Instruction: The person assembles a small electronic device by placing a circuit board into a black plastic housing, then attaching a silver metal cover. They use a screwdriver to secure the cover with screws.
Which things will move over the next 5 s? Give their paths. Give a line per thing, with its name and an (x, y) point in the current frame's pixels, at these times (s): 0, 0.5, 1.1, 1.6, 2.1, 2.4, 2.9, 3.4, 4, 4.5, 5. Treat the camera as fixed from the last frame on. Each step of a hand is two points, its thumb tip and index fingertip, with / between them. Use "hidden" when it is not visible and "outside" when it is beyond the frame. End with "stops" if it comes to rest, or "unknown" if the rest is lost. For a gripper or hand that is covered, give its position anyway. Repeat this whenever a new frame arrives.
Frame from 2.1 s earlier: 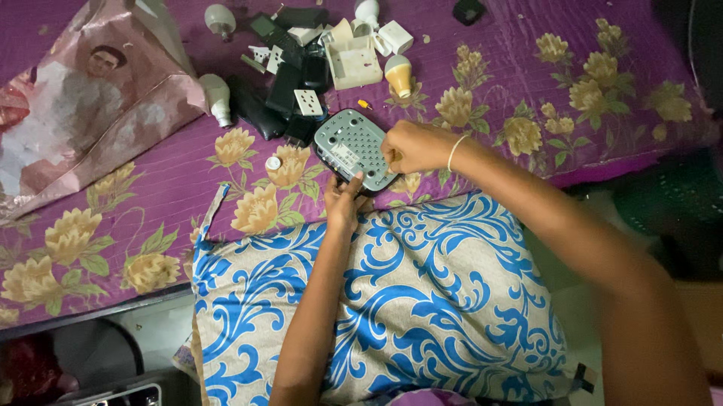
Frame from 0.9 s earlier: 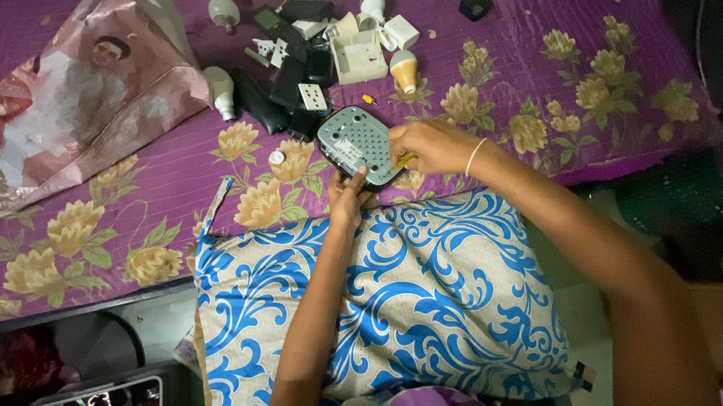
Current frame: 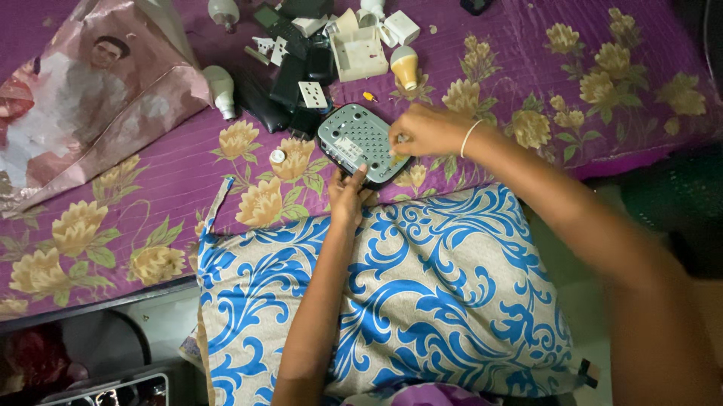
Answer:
yellow-handled screwdriver: (400, 143) (404, 143) (399, 146) (393, 149) (392, 157) (386, 162) (392, 152) (394, 165) (401, 163) (396, 162) hidden
left hand: (363, 167)/(357, 161) (364, 167)/(357, 163) (364, 166)/(358, 163) (364, 166)/(357, 162) (359, 165)/(326, 154) (394, 167)/(381, 151) (389, 160)/(384, 144) (389, 193)/(368, 163) (398, 181)/(387, 168) (388, 198)/(371, 159) (388, 197)/(372, 160)
right hand: (396, 153)/(398, 151) (408, 156)/(400, 151) (396, 132)/(401, 128) (382, 127)/(416, 132) (392, 113)/(412, 131) (384, 128)/(398, 135) (401, 150)/(384, 141) (379, 143)/(413, 148) (420, 158)/(405, 151) (399, 153)/(406, 141) (404, 168)/(404, 167)

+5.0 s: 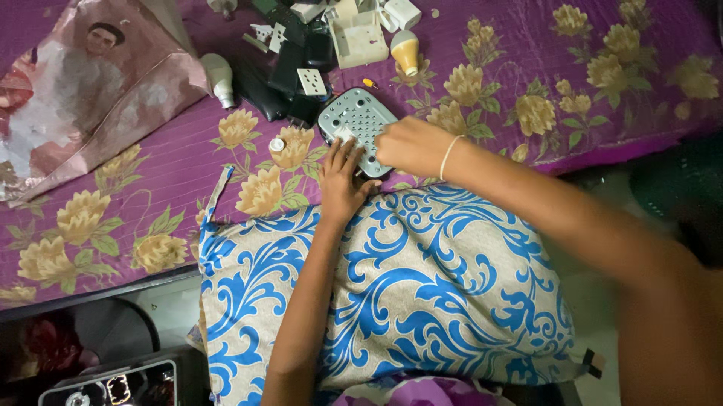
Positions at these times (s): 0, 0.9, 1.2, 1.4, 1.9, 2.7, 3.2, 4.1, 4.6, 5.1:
right hand: (393, 157)/(393, 155) (379, 169)/(377, 157) (393, 157)/(400, 162) (410, 159)/(415, 153) (407, 153)/(408, 155) (405, 157)/(412, 154) (409, 154)/(410, 151) (392, 164)/(397, 162) (382, 167)/(391, 165) (393, 167)/(394, 166)

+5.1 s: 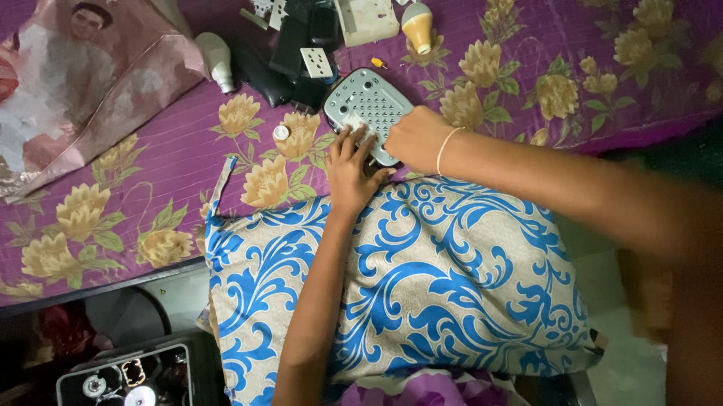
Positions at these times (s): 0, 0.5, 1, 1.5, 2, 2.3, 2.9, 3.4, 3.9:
right hand: (407, 153)/(408, 152) (425, 152)/(438, 145) (420, 154)/(438, 146) (422, 154)/(438, 145) (416, 153)/(420, 152) (406, 172)/(414, 168) (406, 153)/(410, 151) (408, 156)/(406, 145) (415, 155)/(419, 144)

